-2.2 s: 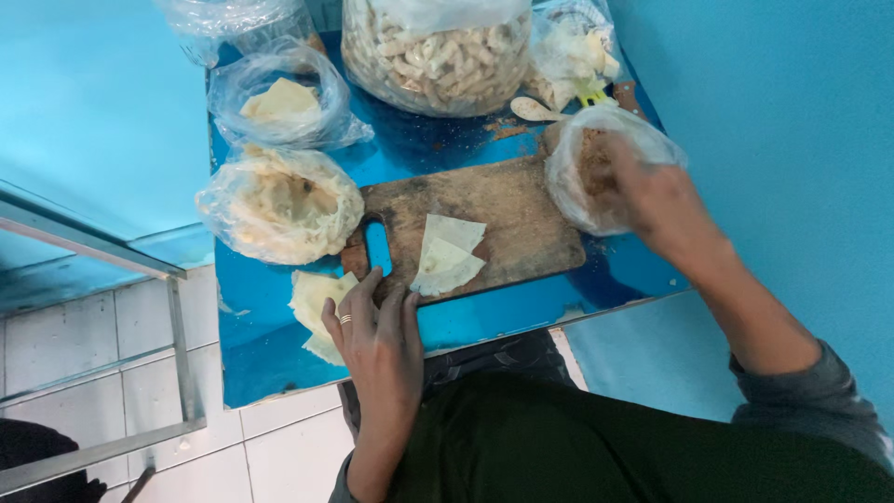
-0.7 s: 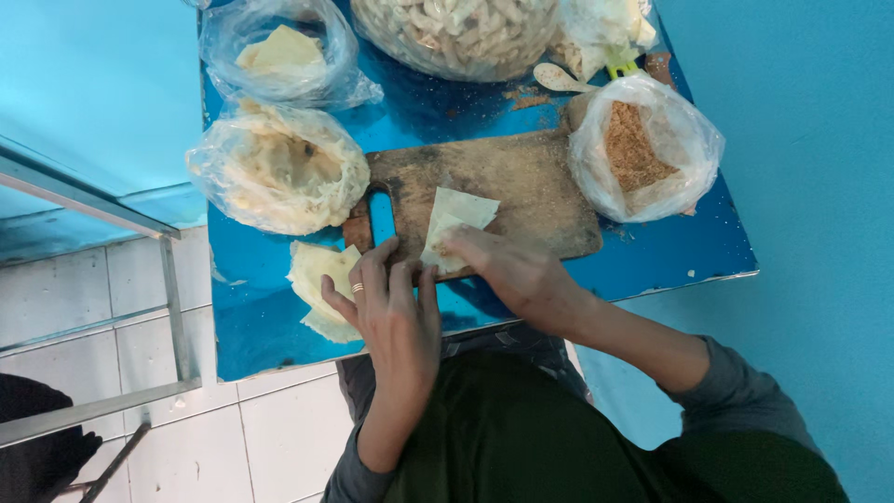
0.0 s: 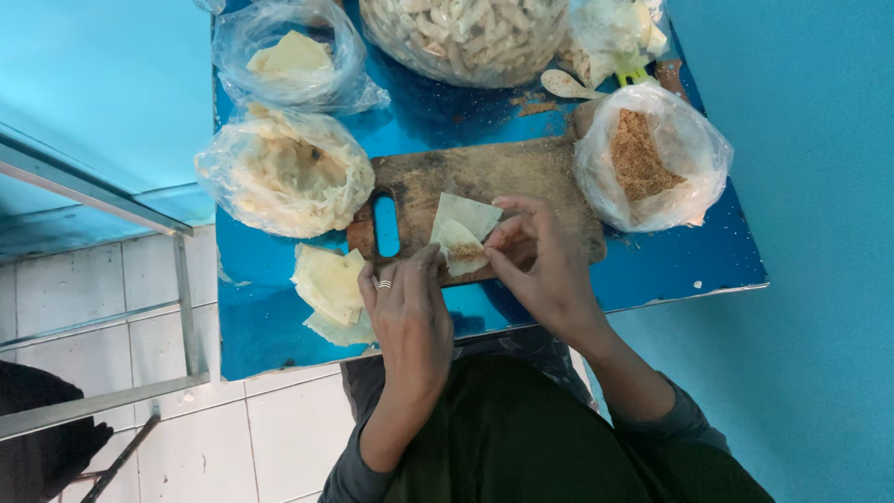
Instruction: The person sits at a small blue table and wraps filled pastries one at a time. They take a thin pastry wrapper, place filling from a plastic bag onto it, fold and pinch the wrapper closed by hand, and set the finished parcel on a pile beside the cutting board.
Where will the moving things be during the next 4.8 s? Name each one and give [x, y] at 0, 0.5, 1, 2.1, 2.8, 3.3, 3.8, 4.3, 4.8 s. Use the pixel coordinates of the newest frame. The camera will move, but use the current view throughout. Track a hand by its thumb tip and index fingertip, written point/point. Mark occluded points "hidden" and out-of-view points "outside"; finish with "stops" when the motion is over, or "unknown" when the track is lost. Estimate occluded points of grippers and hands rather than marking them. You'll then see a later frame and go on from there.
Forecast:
thin pale pastry wrapper: [462, 250] [464, 249] [460, 253] [453, 239] [451, 226] [449, 223] [448, 216] [435, 222] [434, 224]
left hand: [435, 270]/[437, 252] [444, 270]/[441, 247] [437, 276]/[442, 250] [436, 248]/[445, 226] [446, 231]/[437, 205] [443, 243]/[436, 240] [440, 237]/[439, 228] [411, 239]/[410, 211] [427, 271]/[443, 246]
right hand: [490, 252]/[502, 199] [488, 249]/[513, 198] [477, 260]/[479, 206] [464, 253]/[462, 211] [459, 243]/[467, 209] [454, 239]/[458, 201] [458, 227]/[455, 199] [446, 208]/[432, 182] [450, 247]/[434, 208]

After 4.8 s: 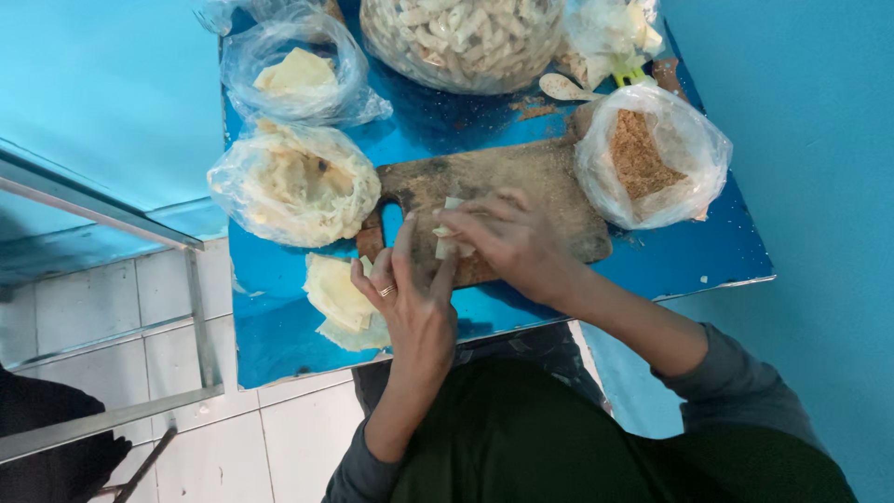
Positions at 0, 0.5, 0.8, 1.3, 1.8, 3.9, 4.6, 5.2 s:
thin pale pastry wrapper: [443, 232] [503, 228] [492, 280] [505, 341] [519, 359] hidden hidden hidden
left hand: [437, 278]/[452, 253] [452, 280]/[456, 248] [501, 304]/[494, 278] [490, 346]/[499, 333] [502, 358]/[505, 352] [348, 292]/[338, 279] [443, 245]/[439, 232] [454, 244]/[450, 241]
right hand: [459, 254]/[443, 217] [518, 235]/[510, 170] [512, 294]/[506, 205] [523, 297]/[497, 240] [546, 347]/[502, 284] outside [632, 187]/[638, 129] [574, 174]/[592, 123]

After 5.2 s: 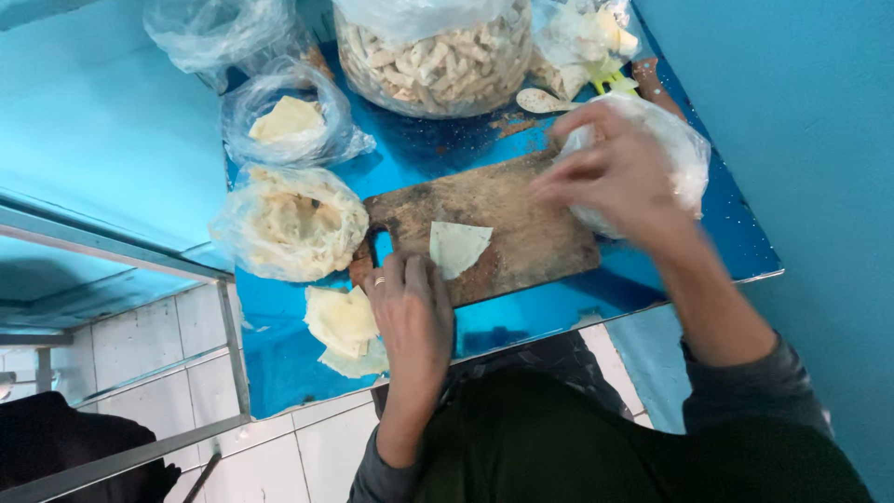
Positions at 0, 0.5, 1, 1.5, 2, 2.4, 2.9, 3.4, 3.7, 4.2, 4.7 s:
thin pale pastry wrapper: [457, 246] [457, 246] [457, 246] [459, 245] [457, 248] [460, 245] [465, 241] [456, 243] [452, 240] [445, 235] [442, 235]
left hand: [434, 271]/[430, 268] [427, 268]/[417, 254] [429, 268]/[419, 256] [443, 259]/[441, 239] [425, 273]/[431, 252] [442, 273]/[437, 249] [458, 260]/[454, 229] [453, 262]/[443, 237] [453, 277]/[451, 260] [450, 256]/[444, 251] [444, 268]/[443, 251]
right hand: [545, 193]/[558, 142] [455, 290]/[435, 250] [490, 238]/[480, 194] [482, 239]/[478, 191] [484, 236]/[481, 188] [483, 238]/[483, 189] [482, 238]/[483, 192] [474, 244]/[471, 203] [476, 260]/[458, 221] [459, 246]/[452, 211] [468, 257]/[453, 232]

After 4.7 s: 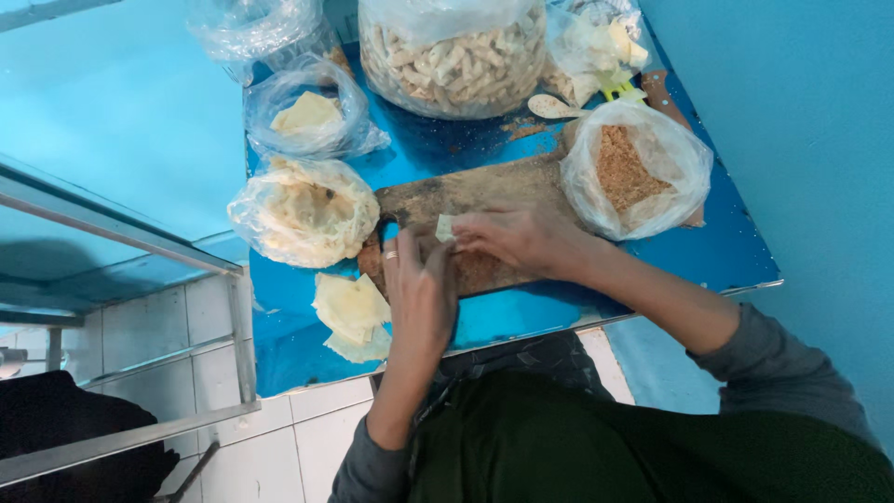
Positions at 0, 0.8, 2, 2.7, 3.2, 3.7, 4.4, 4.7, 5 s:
thin pale pastry wrapper: [447, 231] [445, 227] [435, 229] [422, 222] outside hidden hidden hidden hidden
thin pale pastry wrapper: hidden hidden hidden [347, 310] [349, 299] [374, 280] [443, 269] stops
left hand: [447, 260]/[447, 244] [439, 238]/[434, 224] [382, 263]/[366, 231] [311, 317]/[290, 297] [358, 299]/[342, 287] [367, 284]/[335, 258] [430, 275]/[414, 237] [429, 281]/[427, 266] [429, 283]/[425, 268]
right hand: [470, 251]/[457, 226] [464, 241]/[462, 216] [441, 214]/[427, 204] [435, 224]/[412, 199] outside unknown

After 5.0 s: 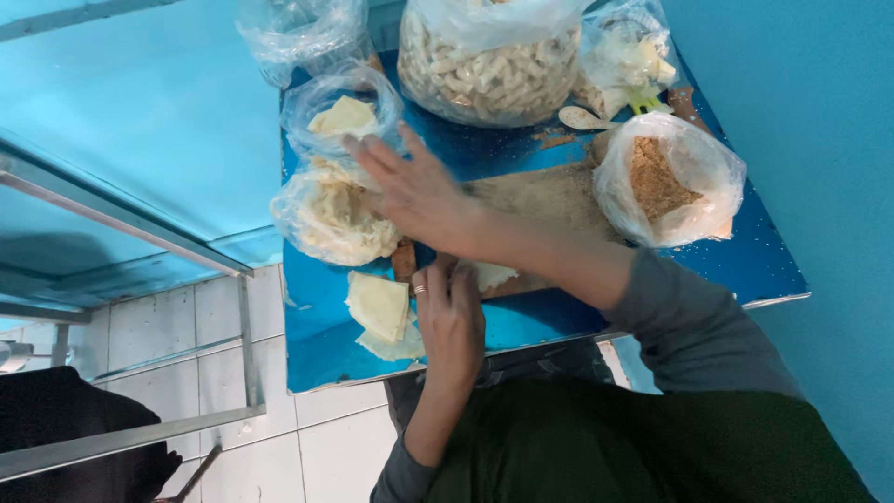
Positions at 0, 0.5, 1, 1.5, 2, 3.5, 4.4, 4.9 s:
left hand: [468, 281]/[465, 266] [469, 278]/[458, 276] [466, 283]/[449, 268] [467, 282]/[459, 275] [460, 285]/[451, 269] [459, 283]/[457, 263] [474, 279]/[483, 256] [457, 305]/[458, 280]
right hand: [393, 207]/[377, 200] [424, 200]/[404, 200] [495, 277]/[474, 248] [655, 182]/[660, 155] [644, 190]/[650, 151] [514, 262]/[508, 208] [521, 257]/[518, 218] [526, 258]/[520, 228]

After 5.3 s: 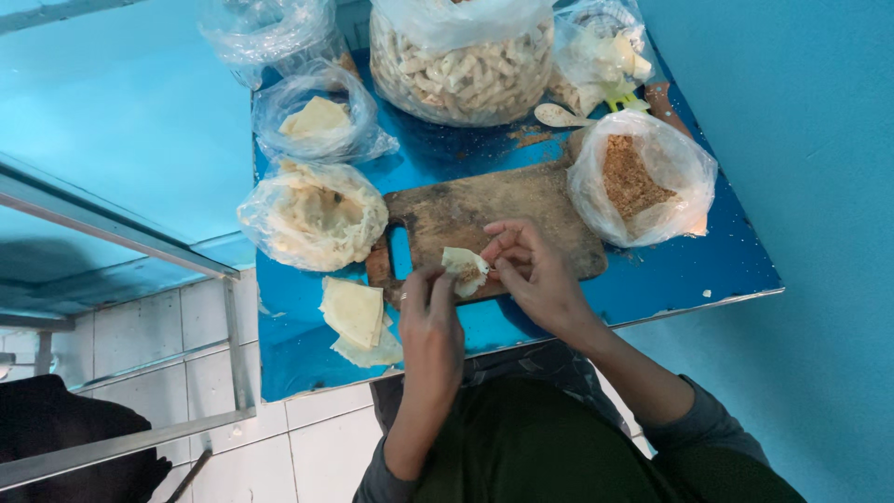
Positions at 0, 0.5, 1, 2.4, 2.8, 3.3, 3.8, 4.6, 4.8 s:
left hand: [446, 301]/[449, 273] [443, 298]/[429, 282] [438, 300]/[420, 276] [442, 294]/[433, 290] [439, 295]/[434, 286] [447, 289]/[444, 277] [458, 288]/[449, 273] [453, 281]/[448, 275] [455, 268]/[445, 265]
right hand: [499, 262]/[490, 231] [503, 262]/[506, 225] [451, 291]/[442, 262] [454, 281]/[469, 247] [454, 284]/[464, 260] [494, 271]/[497, 235] [492, 267]/[499, 231] [475, 271]/[465, 243] [467, 264]/[460, 243]

